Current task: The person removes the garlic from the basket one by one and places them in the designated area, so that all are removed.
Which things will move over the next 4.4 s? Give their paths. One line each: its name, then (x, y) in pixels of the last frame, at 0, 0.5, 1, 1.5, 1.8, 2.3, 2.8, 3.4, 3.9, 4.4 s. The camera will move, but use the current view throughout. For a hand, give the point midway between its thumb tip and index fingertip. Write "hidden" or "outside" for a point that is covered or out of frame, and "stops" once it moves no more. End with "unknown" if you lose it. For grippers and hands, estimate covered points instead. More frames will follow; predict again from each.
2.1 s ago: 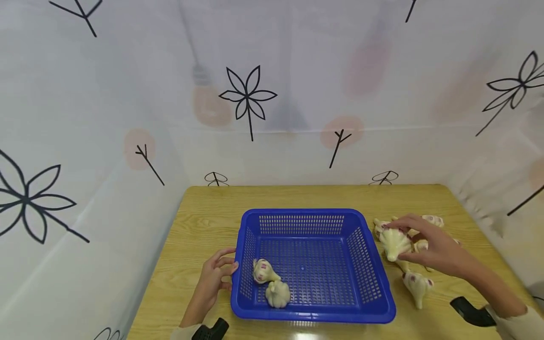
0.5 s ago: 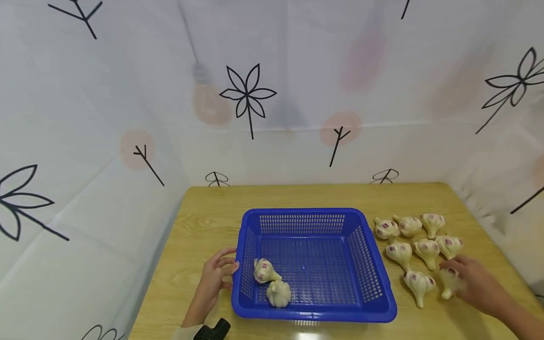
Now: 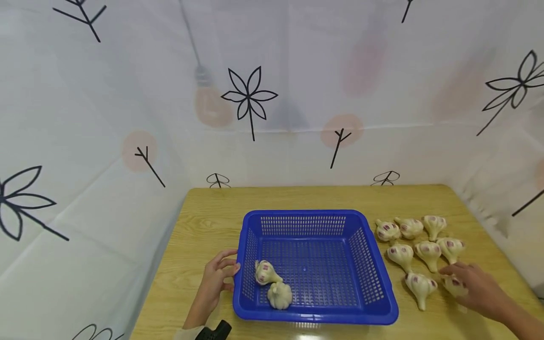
right hand: (458, 287) (457, 287) (454, 287) (453, 275) (429, 258) (385, 246) (348, 246) (315, 256) (293, 259) (274, 265)

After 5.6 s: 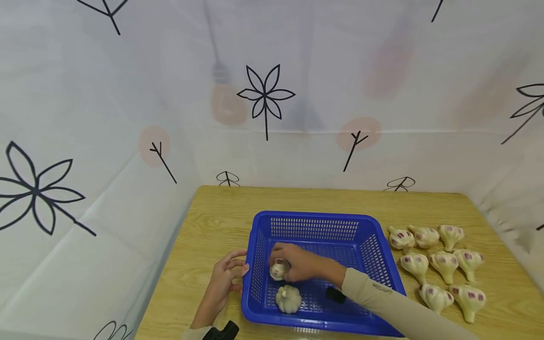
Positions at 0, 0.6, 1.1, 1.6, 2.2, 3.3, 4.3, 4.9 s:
white garlic bulb with purple marks: (279, 269) (304, 262) (327, 257) (353, 251) (387, 253) (456, 258) (497, 277) (500, 296)
right hand: (286, 273) (310, 266) (331, 260) (357, 254) (393, 251) (462, 254) (501, 275) (502, 288)

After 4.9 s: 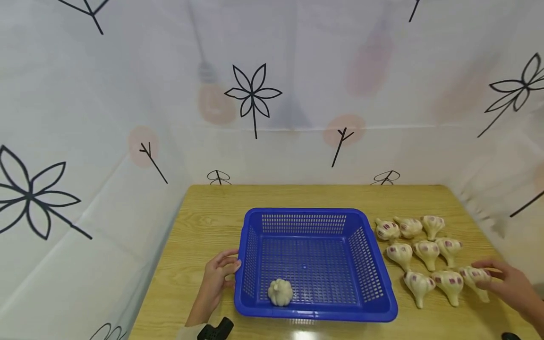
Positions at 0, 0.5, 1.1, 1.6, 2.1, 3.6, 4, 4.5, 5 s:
right hand: (481, 274) (479, 275) (472, 261) (419, 243) (377, 243) (293, 271) (286, 284) (284, 291) (283, 292)

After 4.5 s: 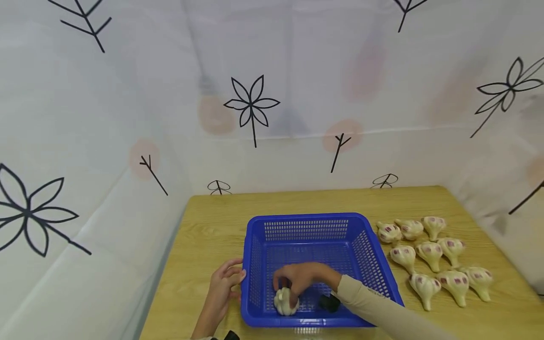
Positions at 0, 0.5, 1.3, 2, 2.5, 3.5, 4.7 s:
white garlic bulb: (286, 300) (285, 300) (286, 295) (303, 281) (321, 273) (352, 259) (425, 249)
right hand: (292, 300) (291, 302) (293, 300) (310, 286) (326, 279) (358, 262) (430, 252)

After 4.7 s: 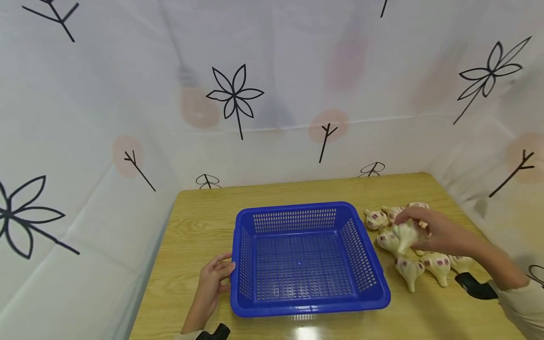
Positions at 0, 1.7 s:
white garlic bulb: (407, 234) (461, 235)
right hand: (412, 237) (470, 233)

